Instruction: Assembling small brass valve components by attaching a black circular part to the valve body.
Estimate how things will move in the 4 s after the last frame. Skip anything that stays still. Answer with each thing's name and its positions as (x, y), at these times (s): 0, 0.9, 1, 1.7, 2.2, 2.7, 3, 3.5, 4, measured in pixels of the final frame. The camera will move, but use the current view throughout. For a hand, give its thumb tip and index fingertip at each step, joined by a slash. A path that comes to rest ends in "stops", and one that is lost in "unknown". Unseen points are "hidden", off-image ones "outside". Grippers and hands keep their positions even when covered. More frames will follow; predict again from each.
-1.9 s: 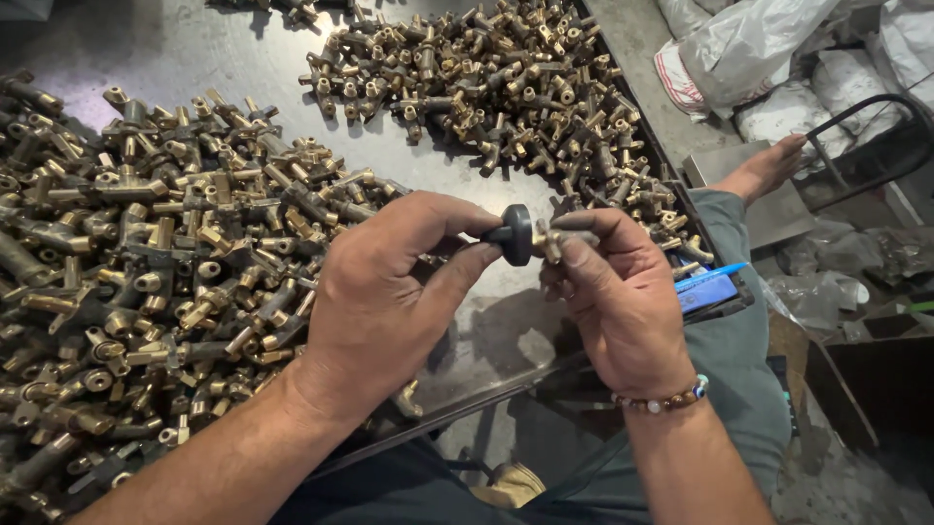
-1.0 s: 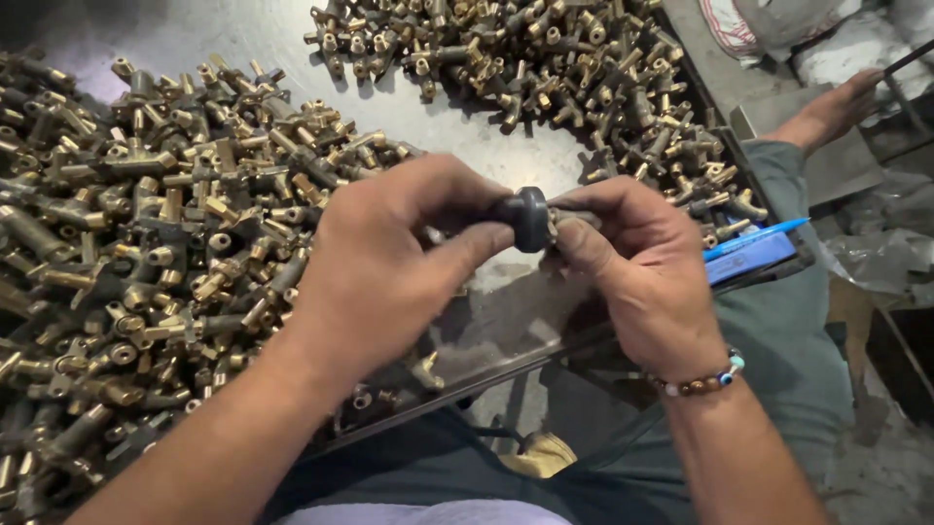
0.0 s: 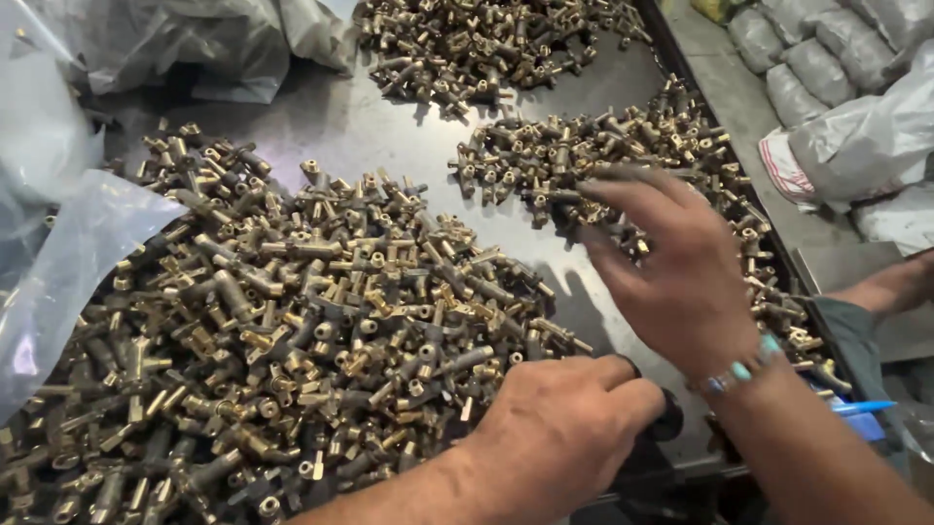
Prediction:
black round knob: (661, 414) (663, 412) (657, 416) (658, 395) (720, 489) (712, 516) outside outside outside
left hand: (633, 425)/(636, 419) (630, 423)/(639, 416) (632, 424)/(635, 418) (640, 408)/(636, 395) (669, 495)/(681, 489) (695, 522)/(706, 519) (688, 517)/(697, 514) stops
right hand: (582, 235)/(586, 186) (593, 286)/(568, 256) (610, 307)/(584, 277) (659, 368)/(669, 330) (759, 482)/(798, 471) (734, 478)/(768, 448) (772, 472)/(821, 454) outside outside/(621, 503)

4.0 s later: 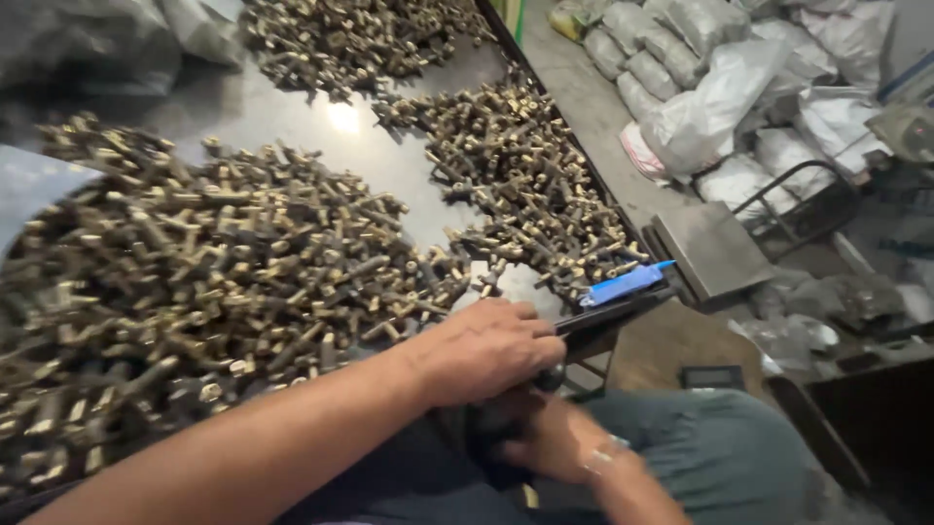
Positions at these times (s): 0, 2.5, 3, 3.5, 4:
left hand: (533, 373)/(538, 364) (523, 367)/(528, 361) (520, 383)/(526, 370) (547, 389)/(544, 383) (529, 389)/(531, 374)

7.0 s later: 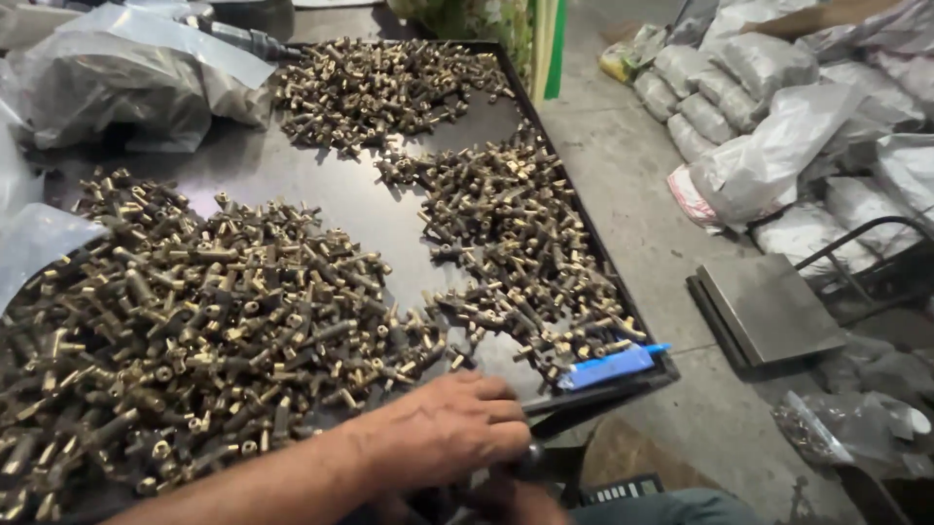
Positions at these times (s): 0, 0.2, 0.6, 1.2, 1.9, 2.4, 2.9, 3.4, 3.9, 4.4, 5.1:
black round knob: (528, 456) (492, 393) (383, 285) (429, 312) (443, 320) (417, 313) (418, 307) (427, 298) (396, 273) (385, 285) (403, 290)
brass valve body: hidden hidden (447, 323) (494, 317) (482, 340) (458, 341) (461, 341) (458, 317) (416, 280) (406, 287) (429, 301)
left hand: (495, 458)/(497, 449) (472, 407)/(469, 384) (374, 303)/(363, 282) (412, 331)/(406, 308) (419, 337)/(420, 314) (398, 337)/(401, 307) (393, 328)/(397, 299) (395, 325)/(407, 292) (377, 289)/(374, 258) (360, 301)/(360, 266) (381, 305)/(383, 275)
right hand: (496, 513)/(482, 481) (540, 420)/(545, 407) (441, 332)/(447, 308) (499, 327)/(510, 316) (480, 340)/(468, 329) (460, 342)/(455, 319) (463, 341)/(453, 339) (461, 308)/(451, 308) (425, 281)/(418, 276) (409, 287)/(400, 281) (435, 311)/(428, 291)

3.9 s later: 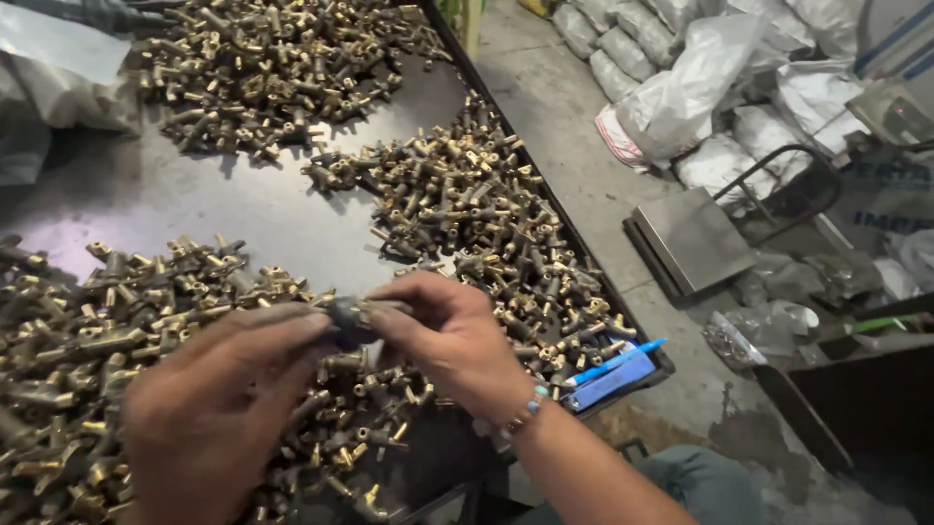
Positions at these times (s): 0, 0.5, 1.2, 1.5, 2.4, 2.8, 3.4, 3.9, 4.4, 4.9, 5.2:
black round knob: (346, 322) (333, 340) (357, 348) (352, 334) (370, 337) (371, 327) (447, 366) (452, 393) (388, 367) (408, 310) (411, 303)
brass valve body: (374, 314) (363, 326) (393, 337) (390, 342) (402, 335) (401, 330) hidden hidden hidden hidden hidden
left hand: (324, 346)/(312, 311) (305, 366)/(296, 325) (332, 371)/(328, 334) (324, 354)/(329, 329) (337, 348)/(345, 330) (333, 358)/(337, 323) (420, 387)/(406, 374) (420, 411)/(419, 408) (363, 382)/(360, 383) (398, 324)/(389, 309) (397, 322)/(385, 308)
right hand: (385, 316)/(375, 306) (365, 328)/(354, 318) (403, 349)/(390, 323) (395, 366)/(389, 333) (402, 354)/(397, 320) (405, 324)/(397, 327) (452, 381)/(455, 346) (459, 417)/(466, 358) (477, 403)/(479, 388) (415, 372)/(421, 340) (423, 373)/(419, 350)

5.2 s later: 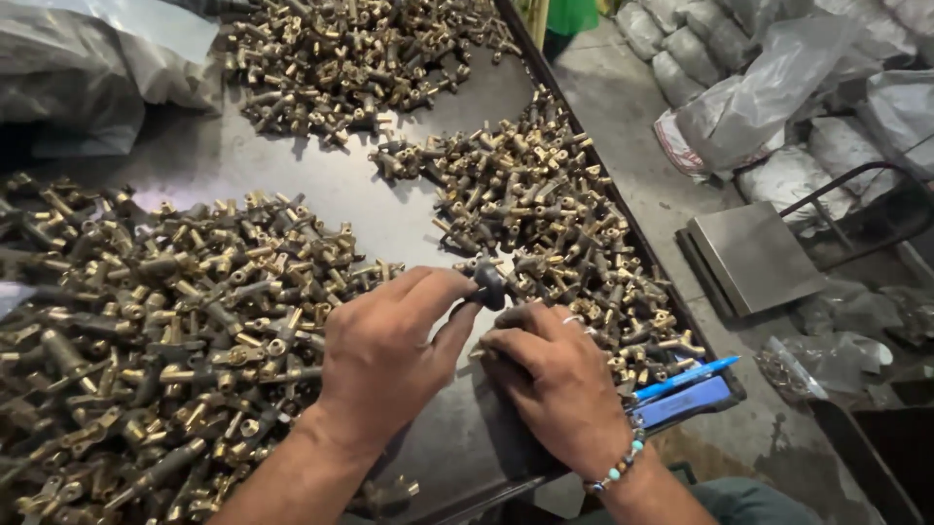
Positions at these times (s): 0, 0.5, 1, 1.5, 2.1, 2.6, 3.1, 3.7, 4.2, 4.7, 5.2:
black round knob: (490, 287) (481, 279) (482, 290) (488, 299) (495, 311) (503, 309) (475, 332) (492, 310) (498, 308) (482, 325) (480, 317)
brass valve body: (487, 351) (511, 284) (508, 295) (512, 309) (517, 320) (533, 319) hidden hidden hidden hidden hidden
brass valve body: hidden hidden hidden hidden hidden hidden (515, 321) (532, 301) (534, 306) (514, 324) (586, 255)
left hand: (473, 306)/(464, 290) (459, 290)/(455, 266) (462, 299)/(461, 273) (462, 314)/(473, 283) (473, 327)/(478, 300) (468, 321)/(477, 294) (459, 337)/(451, 330) (476, 323)/(468, 302) (478, 323)/(475, 296) (463, 323)/(467, 313) (472, 331)/(460, 323)
right hand: (489, 365)/(488, 340) (517, 296)/(513, 267) (510, 310)/(508, 280) (518, 322)/(518, 296) (517, 324)/(516, 304) (537, 306)/(526, 299) (517, 333)/(500, 296) (556, 301)/(547, 286) (551, 309)/(540, 297) (514, 339)/(513, 315) (591, 266)/(577, 248)

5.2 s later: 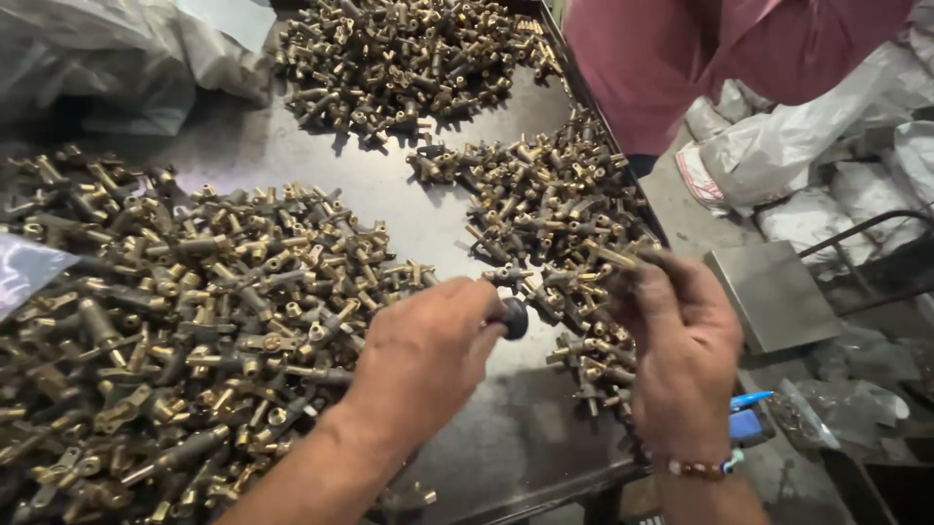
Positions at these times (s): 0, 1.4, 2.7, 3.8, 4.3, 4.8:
black round knob: (512, 318) (529, 312) (509, 356) (533, 311) (527, 306) (538, 311)
brass valve body: hidden hidden (487, 250) (556, 328) (554, 320) (561, 315)
left hand: (503, 332)/(491, 322) (507, 319)/(509, 293) (489, 366)/(483, 352) (514, 327)/(516, 301) (501, 322)/(502, 306) (514, 325)/(517, 299)
right hand: (630, 277)/(616, 258) (559, 322)/(558, 304) (491, 265)/(494, 247) (560, 334)/(537, 314) (567, 329)/(555, 311) (579, 319)/(563, 303)

